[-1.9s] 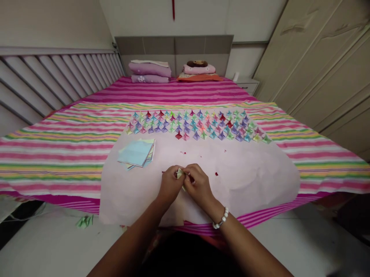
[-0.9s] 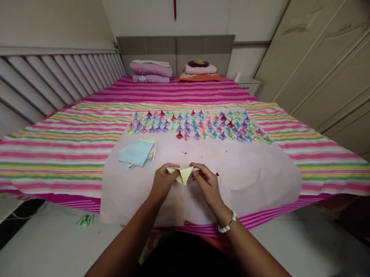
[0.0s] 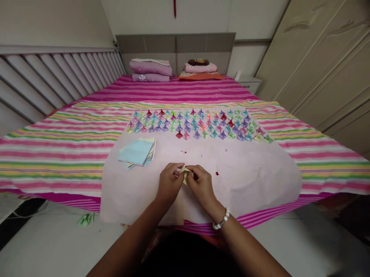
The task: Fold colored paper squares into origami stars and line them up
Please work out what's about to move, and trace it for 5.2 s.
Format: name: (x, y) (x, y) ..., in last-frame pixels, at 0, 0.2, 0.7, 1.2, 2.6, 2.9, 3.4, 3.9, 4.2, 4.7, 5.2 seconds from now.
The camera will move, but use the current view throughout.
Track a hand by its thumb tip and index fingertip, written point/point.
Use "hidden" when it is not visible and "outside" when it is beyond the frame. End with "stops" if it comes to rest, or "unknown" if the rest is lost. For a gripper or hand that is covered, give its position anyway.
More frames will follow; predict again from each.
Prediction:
pale yellow origami paper: (185, 172) (185, 173) (182, 172) (187, 174) (187, 169) (187, 168) (187, 167) (187, 167) (188, 165) (188, 164) (185, 170)
left hand: (182, 173)/(185, 165) (182, 173)/(184, 165) (181, 172)/(184, 166) (182, 175)/(189, 164) (185, 169)/(183, 173) (185, 167)/(182, 174) (189, 172)/(185, 180) (190, 174)/(188, 181) (192, 175)/(190, 182) (188, 174)/(182, 172) (187, 171)/(185, 165)
right hand: (190, 173)/(183, 169) (190, 173)/(183, 171) (188, 174)/(180, 171) (192, 171)/(187, 169) (189, 166)/(190, 169) (189, 166)/(190, 173) (190, 165)/(192, 174) (190, 165)/(192, 175) (189, 166)/(191, 175) (188, 169)/(192, 177) (184, 173)/(185, 180)

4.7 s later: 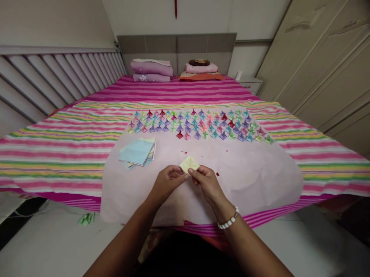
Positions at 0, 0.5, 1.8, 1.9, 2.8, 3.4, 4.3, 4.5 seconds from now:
pale yellow origami paper: (189, 165) (186, 170) (186, 169) (186, 170) (184, 172) (186, 174) (185, 168) (185, 170)
left hand: (188, 175)/(183, 173) (188, 171)/(185, 166) (185, 173)/(185, 161) (183, 171)/(184, 163) (184, 173)/(185, 170) (186, 174)/(185, 175) (187, 172)/(185, 172) (184, 171)/(184, 169)
right hand: (188, 169)/(193, 177) (185, 173)/(186, 180) (188, 171)/(187, 177) (187, 171)/(186, 177) (186, 171)/(187, 180) (188, 172)/(188, 174) (193, 169)/(189, 173) (193, 167)/(188, 176)

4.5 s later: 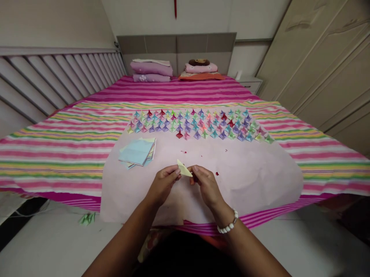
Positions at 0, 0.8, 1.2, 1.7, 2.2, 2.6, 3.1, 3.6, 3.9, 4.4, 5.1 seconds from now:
left hand: (183, 171)/(184, 169) (185, 173)/(183, 173) (185, 174)/(188, 171) (182, 174)/(188, 172) (186, 173)/(188, 171) (185, 170)/(180, 161) (185, 167)/(183, 178) (181, 165)/(179, 177) (185, 168)/(187, 175) (186, 174)/(182, 168) (186, 177)/(185, 174)
right hand: (193, 167)/(187, 176) (187, 176)/(186, 175) (187, 174)/(183, 174) (190, 173)/(188, 170) (191, 168)/(188, 170) (185, 175)/(187, 175) (181, 177)/(183, 183) (180, 178)/(184, 185) (187, 172)/(189, 181) (189, 173)/(191, 167) (186, 176)/(187, 172)

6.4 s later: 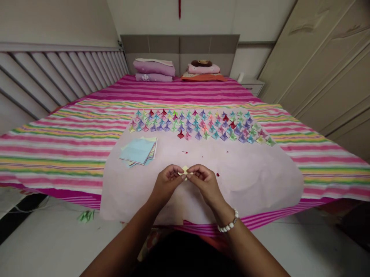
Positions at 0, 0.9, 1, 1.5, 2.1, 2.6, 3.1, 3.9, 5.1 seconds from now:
pale yellow origami paper: (185, 171) (184, 174) (185, 174) (187, 175) (186, 175) (186, 177) (185, 179) (183, 176) (186, 163)
left hand: (187, 176)/(182, 174) (185, 178)/(188, 170) (185, 177)/(189, 172) (184, 176)/(191, 173) (185, 178)/(189, 181) (186, 177)/(187, 183) (183, 173)/(178, 184) (183, 168)/(179, 180) (186, 162)/(187, 163)
right hand: (186, 175)/(188, 172) (186, 177)/(192, 163) (186, 176)/(193, 163) (188, 175)/(192, 167) (188, 176)/(191, 169) (187, 176)/(189, 178) (188, 174)/(191, 179) (189, 173)/(186, 170) (188, 162)/(186, 161)

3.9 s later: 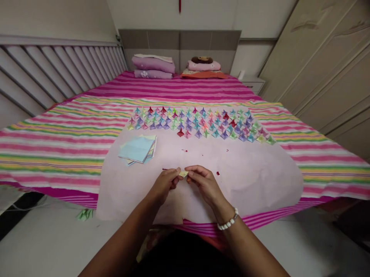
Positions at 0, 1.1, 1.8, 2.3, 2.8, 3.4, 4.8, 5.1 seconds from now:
pale yellow origami paper: (183, 175) (187, 161) (184, 155) (184, 156) (185, 157) (185, 156) (180, 147) (172, 134)
left hand: (183, 167)/(179, 179) (186, 161)/(187, 161) (184, 156)/(184, 157) (181, 156)/(182, 155) (181, 157)/(181, 156) (181, 157)/(184, 156) (175, 149)/(177, 150) (169, 136)/(170, 136)
right hand: (189, 172)/(186, 169) (188, 161)/(186, 160) (188, 156)/(186, 156) (188, 157)/(186, 158) (189, 157)/(187, 158) (191, 158)/(188, 157) (190, 156)/(189, 149) (190, 156)/(188, 151)

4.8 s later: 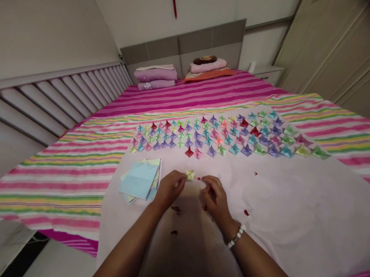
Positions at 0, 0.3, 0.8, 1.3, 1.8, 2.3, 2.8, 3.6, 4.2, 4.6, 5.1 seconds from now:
pale yellow origami paper: (190, 175) (179, 156) (179, 153) (178, 151) (178, 151) (178, 151) hidden hidden hidden hidden hidden
left hand: (184, 178)/(187, 179) (175, 159)/(177, 159) (177, 154)/(178, 153) (199, 158)/(198, 155) (200, 155)/(200, 154) (200, 154)/(201, 151) (192, 148)/(195, 145) (197, 144)/(200, 145) (194, 143)/(199, 143) (199, 152)/(201, 153) (191, 153)/(192, 151)

